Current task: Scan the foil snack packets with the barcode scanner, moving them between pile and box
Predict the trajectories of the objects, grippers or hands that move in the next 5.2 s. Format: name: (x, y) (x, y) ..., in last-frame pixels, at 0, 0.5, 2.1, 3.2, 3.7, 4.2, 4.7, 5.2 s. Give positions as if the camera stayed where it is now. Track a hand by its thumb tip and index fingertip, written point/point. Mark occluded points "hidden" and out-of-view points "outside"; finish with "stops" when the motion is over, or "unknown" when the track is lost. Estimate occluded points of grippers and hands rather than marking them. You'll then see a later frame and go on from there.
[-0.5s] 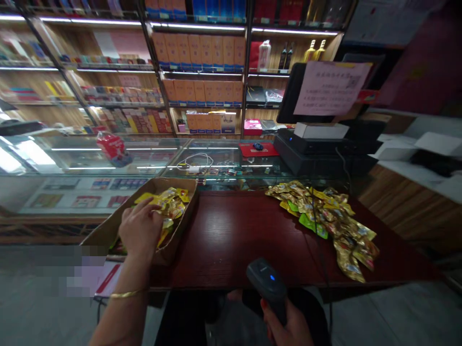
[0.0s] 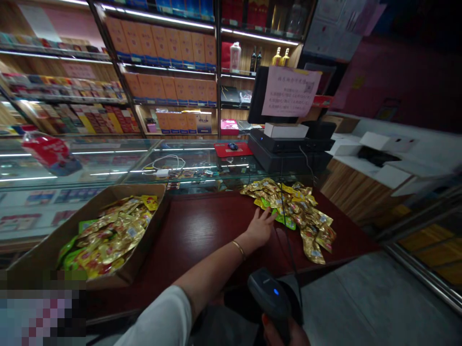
black barcode scanner: (242, 287) (245, 288) (253, 298) (246, 293) (230, 279) (223, 272) (221, 268) (220, 265)
green snack packet: (283, 219) (219, 249) (58, 269) stops
gold foil snack packet: (313, 250) (313, 250) (313, 250) (211, 239) (197, 239) (199, 240) stops
left hand: (272, 229)/(275, 226) (199, 255)/(212, 252) (227, 233)/(233, 225) (205, 240)/(207, 234) (187, 246)/(192, 241) (189, 247)/(194, 242) stops

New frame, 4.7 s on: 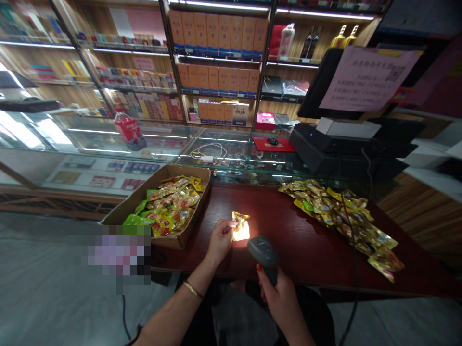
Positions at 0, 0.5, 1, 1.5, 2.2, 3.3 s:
black barcode scanner: (263, 256) (263, 253) (260, 253) (267, 266) (265, 269) (264, 276)
gold foil snack packet: (241, 226) (240, 227) (240, 228) (240, 228) (242, 237) (240, 239)
right hand: (258, 266)/(258, 277) (257, 263)/(255, 266) (256, 262)/(254, 266) (262, 280)/(260, 293) (260, 283)/(256, 281) (260, 295)/(255, 284)

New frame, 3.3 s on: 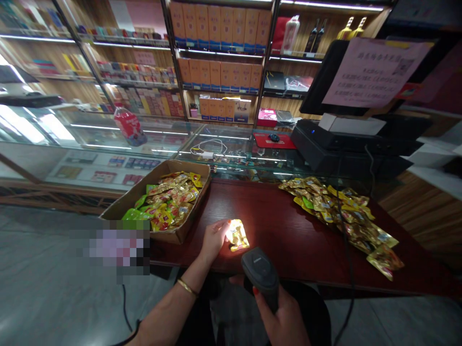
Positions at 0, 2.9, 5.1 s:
black barcode scanner: (261, 272) (322, 286) (238, 272)
gold foil snack packet: hidden (273, 253) (205, 232)
gold foil snack packet: hidden (297, 216) (272, 220)
left hand: (232, 221)/(234, 227) (291, 216)/(291, 202) (211, 228)/(214, 234)
right hand: (257, 290)/(251, 279) (313, 296)/(307, 311) (229, 287)/(230, 277)

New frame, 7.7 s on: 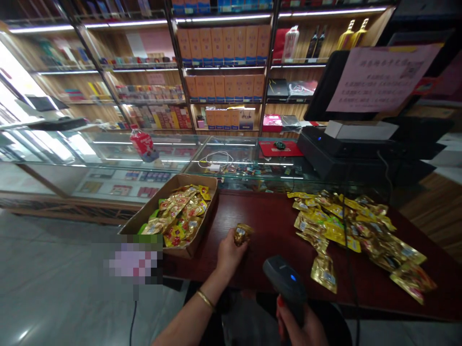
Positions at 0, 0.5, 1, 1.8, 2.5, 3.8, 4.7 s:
black barcode scanner: hidden (278, 275) (268, 267) (272, 265) (267, 261) (282, 269) (341, 314)
gold foil snack packet: (243, 234) (245, 234) (245, 234) (245, 236) (242, 232) (196, 221) hidden
gold foil snack packet: (324, 272) (324, 272) (324, 272) (324, 272) (324, 272) (324, 272) (294, 251)
left hand: (249, 243)/(242, 236) (247, 241)/(242, 239) (247, 242)/(243, 241) (248, 239)/(246, 235) (244, 238)/(243, 240) (202, 225)/(197, 214) (301, 252)/(294, 241)

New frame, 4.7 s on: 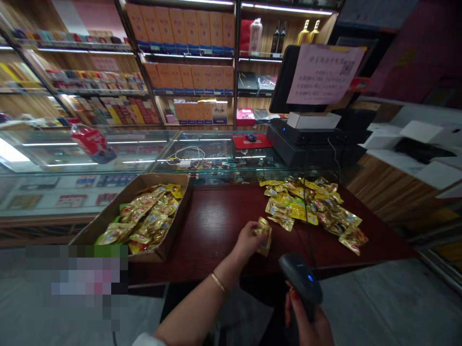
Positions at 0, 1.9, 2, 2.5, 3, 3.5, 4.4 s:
black barcode scanner: (300, 280) (281, 277) (272, 273) (244, 261) (242, 260) (265, 266) (262, 267)
gold foil snack packet: (274, 209) (264, 207) (243, 215) (218, 235) (209, 234) (160, 200) hidden
gold foil snack packet: (284, 222) (284, 222) (284, 222) (284, 222) (284, 222) (284, 222) (225, 237)
left hand: (269, 234)/(264, 226) (258, 202)/(256, 205) (242, 206)/(240, 209) (213, 223)/(218, 223) (198, 221)/(207, 218) (172, 198)/(169, 189) (221, 241)/(221, 237)
right hand: (292, 290)/(287, 298) (275, 291)/(273, 305) (268, 290)/(268, 304) (240, 276)/(242, 292) (237, 275)/(241, 289) (262, 280)/(260, 292) (258, 283)/(256, 284)

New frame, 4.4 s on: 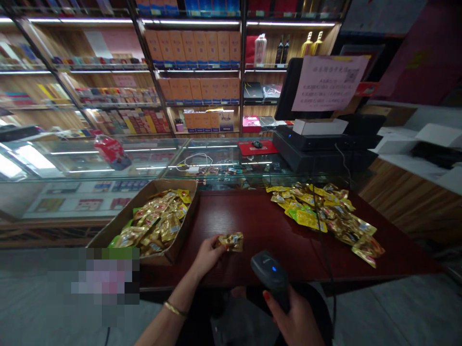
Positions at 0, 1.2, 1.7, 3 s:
black barcode scanner: (270, 274) (252, 279) (253, 276) (254, 287)
gold foil snack packet: (232, 242) (226, 256) (223, 255) (222, 260)
left hand: (228, 247)/(228, 242) (223, 254)/(223, 254) (225, 251)/(220, 253) (223, 257)/(222, 255)
right hand: (266, 291)/(264, 292) (255, 295)/(247, 285) (255, 296)/(247, 284) (255, 303)/(248, 290)

